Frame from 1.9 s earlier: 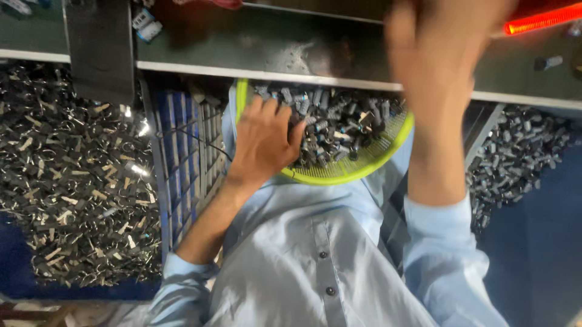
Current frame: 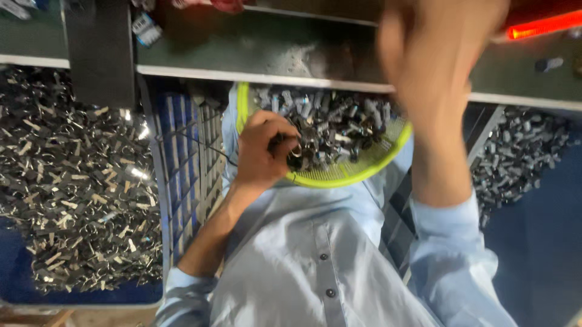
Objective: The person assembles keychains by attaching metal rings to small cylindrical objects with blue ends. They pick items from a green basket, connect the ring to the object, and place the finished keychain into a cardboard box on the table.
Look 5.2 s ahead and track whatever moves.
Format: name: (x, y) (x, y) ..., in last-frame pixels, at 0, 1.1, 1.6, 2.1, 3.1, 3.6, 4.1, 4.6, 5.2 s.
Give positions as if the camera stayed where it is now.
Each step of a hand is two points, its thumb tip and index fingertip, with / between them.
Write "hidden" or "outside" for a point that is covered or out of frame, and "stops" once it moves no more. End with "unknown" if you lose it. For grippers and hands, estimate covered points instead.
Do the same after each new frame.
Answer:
grey cylindrical keychain with blue end: hidden hidden hidden hidden (316, 149) (318, 146) (327, 145) (315, 128) (342, 155)
bunch of metal key rings with black straps: (286, 147) (262, 159) hidden hidden (299, 161) (303, 161) (311, 155) (290, 147) (271, 146)
left hand: (291, 142)/(292, 135) (275, 155)/(269, 140) (292, 176)/(303, 169) (318, 149)/(291, 146) (306, 158)/(307, 148) (314, 156)/(308, 148) (325, 154)/(313, 148) (315, 144)/(307, 136) (287, 141)/(274, 135)
right hand: (406, 22)/outside (373, 109)/(398, 107) unknown

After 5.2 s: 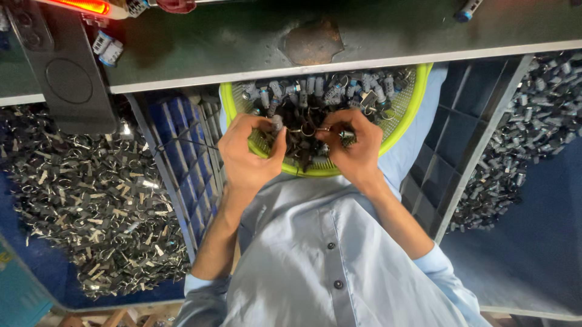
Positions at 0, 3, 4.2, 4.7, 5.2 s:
grey cylindrical keychain with blue end: (276, 124) hidden (369, 91) hidden hidden
bunch of metal key rings with black straps: (267, 139) hidden (278, 125) (273, 119) (281, 123)
left hand: (283, 131)/(268, 128) outside (292, 123)/(291, 113) (287, 118)/(284, 108) (305, 139)/(305, 122)
right hand: (323, 129)/(328, 119) (323, 120)/(317, 109) (360, 96)/(374, 83) unknown

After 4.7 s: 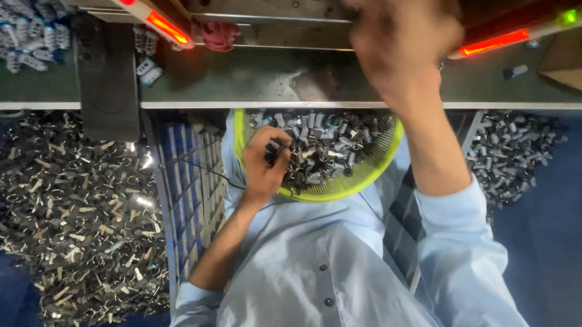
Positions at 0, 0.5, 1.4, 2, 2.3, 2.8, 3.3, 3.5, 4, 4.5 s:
grey cylindrical keychain with blue end: hidden hidden hidden (323, 157) (317, 150) (317, 156) (339, 156) (356, 151) hidden hidden
grey cylindrical keychain with blue end: hidden hidden hidden hidden hidden hidden (310, 152) (286, 140) (268, 153) hidden
bunch of metal key rings with black straps: (275, 150) (281, 154) (290, 160) (288, 159) (286, 158) (288, 159) (291, 170) (282, 158) (265, 163) (275, 162)
left hand: (286, 150)/(285, 141) (301, 170)/(302, 155) (293, 161)/(294, 151) (311, 161)/(305, 152) (309, 156)/(302, 150) (309, 161)/(300, 147) (310, 169)/(296, 157) (292, 161)/(276, 150) (286, 167)/(262, 138) (281, 165)/(277, 150)

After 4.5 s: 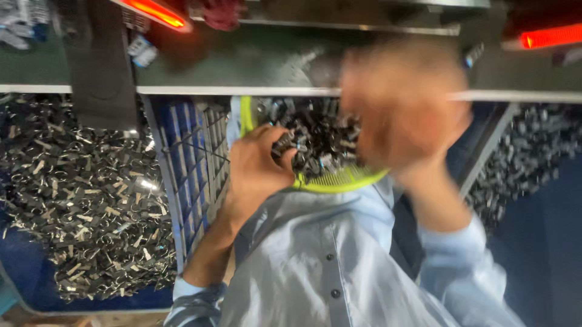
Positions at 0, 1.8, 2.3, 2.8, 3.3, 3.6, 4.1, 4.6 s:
grey cylindrical keychain with blue end: hidden (310, 141) (315, 149) (318, 152) (335, 165) (321, 178) hidden hidden
bunch of metal key rings with black straps: (283, 147) (272, 156) (296, 162) hidden hidden hidden hidden hidden
left hand: (290, 151)/(285, 135) (277, 154)/(281, 142) (301, 167)/(300, 151) (302, 168)/(309, 154) (312, 190)/(308, 165) (317, 182)/(325, 164) (304, 145)/(292, 138) (286, 180)/(281, 173)
right hand: (357, 103)/(363, 96) (383, 67)/(377, 63) (320, 150)/(326, 141) (314, 156)/(334, 149) (338, 173)/(336, 154) (326, 172)/(332, 171) (395, 4)/outside unknown

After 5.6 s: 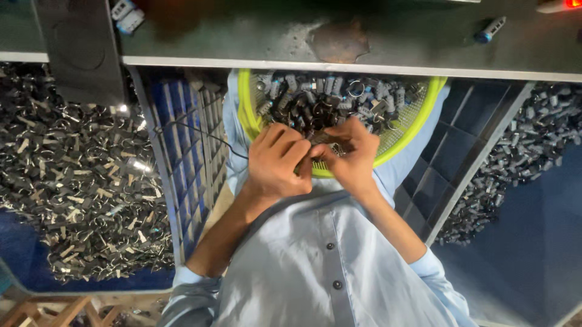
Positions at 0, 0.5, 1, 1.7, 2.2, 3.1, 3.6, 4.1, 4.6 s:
grey cylindrical keychain with blue end: (314, 140) (328, 139) (321, 136) (321, 143) (328, 142) (363, 135) hidden hidden hidden
bunch of metal key rings with black straps: (291, 151) (293, 153) (294, 154) (303, 167) (304, 149) (287, 136) (291, 136) (295, 135) (278, 131)
left hand: (304, 155)/(304, 149) (310, 159)/(316, 146) (308, 152)/(308, 142) (314, 173)/(315, 154) (317, 153)/(315, 139) (312, 131)/(304, 121) (302, 151)/(314, 134) (303, 133)/(303, 125) (290, 124)/(288, 115)
right hand: (313, 147)/(329, 135) (323, 138)/(337, 134) (322, 159)/(331, 140) (331, 160)/(326, 147) (336, 147)/(340, 138) (363, 125)/(375, 122) unknown

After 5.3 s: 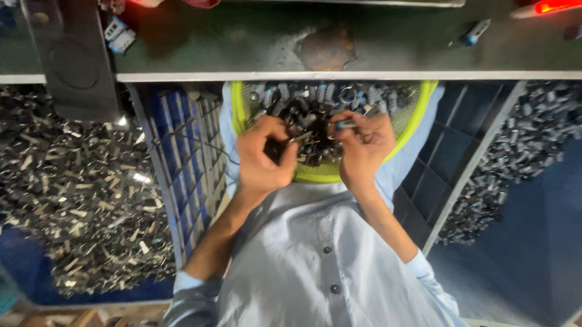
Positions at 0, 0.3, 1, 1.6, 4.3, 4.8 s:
grey cylindrical keychain with blue end: (345, 125) (372, 94) hidden hidden hidden hidden
left hand: (293, 143)/(283, 135) (301, 141)/(294, 132) (292, 142)/(290, 126) (291, 139)/(289, 130) (101, 205)/(95, 203) (288, 125)/(301, 103)
right hand: (338, 128)/(353, 121) (373, 94)/(390, 82) unknown

